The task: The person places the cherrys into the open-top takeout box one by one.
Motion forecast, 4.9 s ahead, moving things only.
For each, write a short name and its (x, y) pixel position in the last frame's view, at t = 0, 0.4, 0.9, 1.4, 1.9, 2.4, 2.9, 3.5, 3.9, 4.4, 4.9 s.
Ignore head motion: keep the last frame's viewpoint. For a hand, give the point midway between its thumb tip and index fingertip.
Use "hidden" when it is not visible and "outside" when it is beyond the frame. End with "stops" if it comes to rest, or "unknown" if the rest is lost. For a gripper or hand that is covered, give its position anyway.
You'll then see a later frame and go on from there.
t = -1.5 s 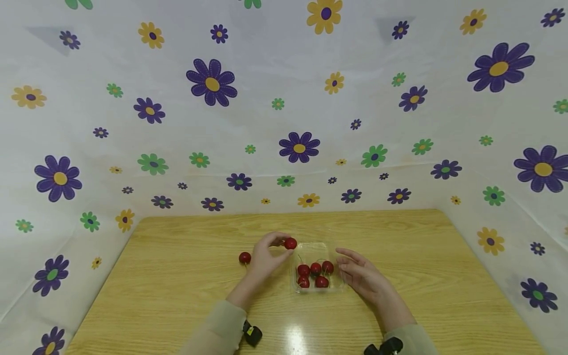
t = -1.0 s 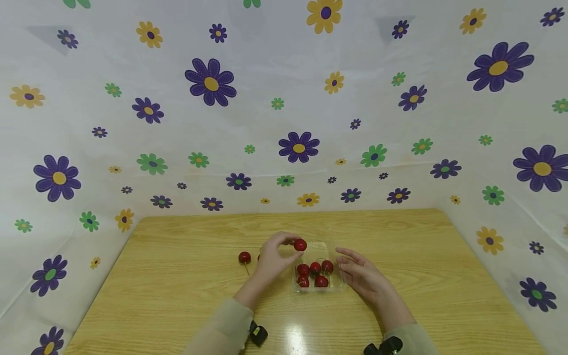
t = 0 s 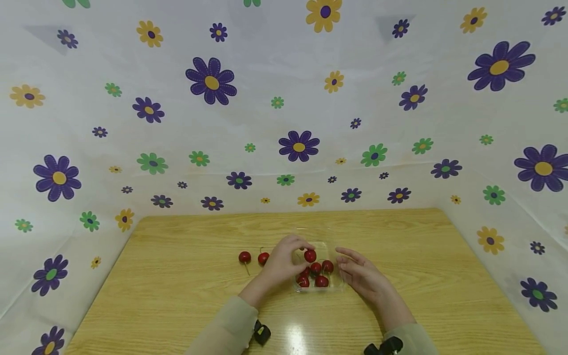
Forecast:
left hand: (313, 253) (314, 257) (313, 256) (312, 252) (302, 250) (291, 248) (282, 247) (269, 245) (261, 246) (252, 247) (249, 249)

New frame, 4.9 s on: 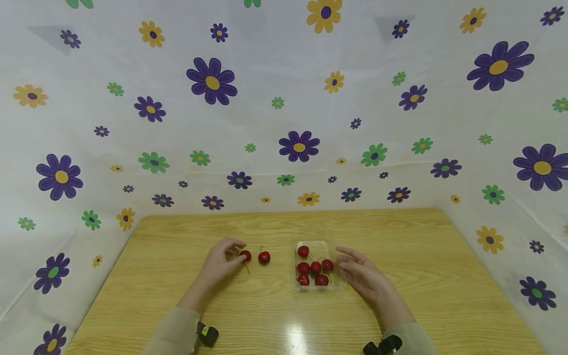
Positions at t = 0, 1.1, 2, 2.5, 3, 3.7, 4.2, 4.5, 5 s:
red cherry: (245, 256) (246, 256) (246, 253) (248, 249) (255, 247) (271, 250) (283, 249) (293, 249) (304, 250)
left hand: (249, 248) (249, 252) (249, 249) (252, 245) (259, 244) (275, 246) (287, 245) (296, 245) (307, 246)

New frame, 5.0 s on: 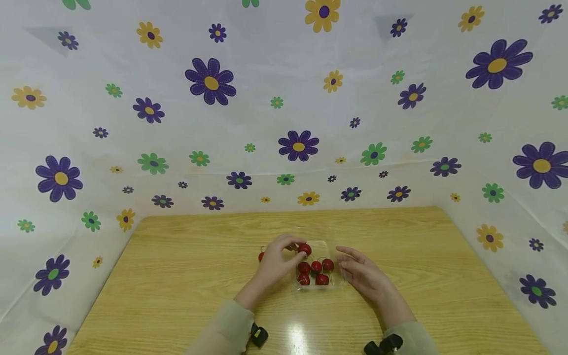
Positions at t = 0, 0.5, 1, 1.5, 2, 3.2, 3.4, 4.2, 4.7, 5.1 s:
red cherry: (304, 249) (314, 251) (317, 256) (316, 257) (320, 246) stops
left hand: (307, 246) (316, 246) (320, 253) (318, 252) (317, 250) (301, 247) (297, 247) (278, 245) (267, 248) (260, 252)

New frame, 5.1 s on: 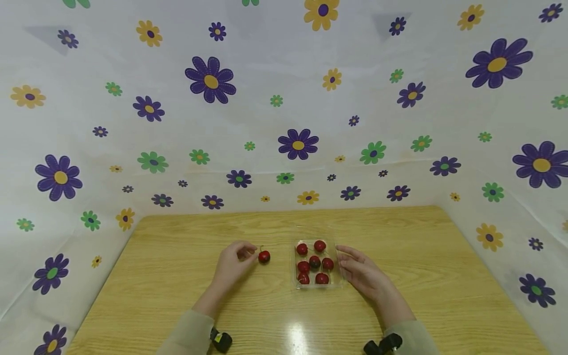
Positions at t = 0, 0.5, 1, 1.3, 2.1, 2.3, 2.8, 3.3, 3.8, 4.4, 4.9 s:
red cherry: (264, 256) (264, 256) (264, 256) (263, 255) (265, 251) (265, 248) (270, 246) (280, 247) (292, 246) (306, 244) (310, 245)
left hand: (260, 251) (264, 252) (268, 254) (267, 253) (268, 248) (269, 247) (273, 245) (283, 244) (294, 243) (308, 242) (312, 243)

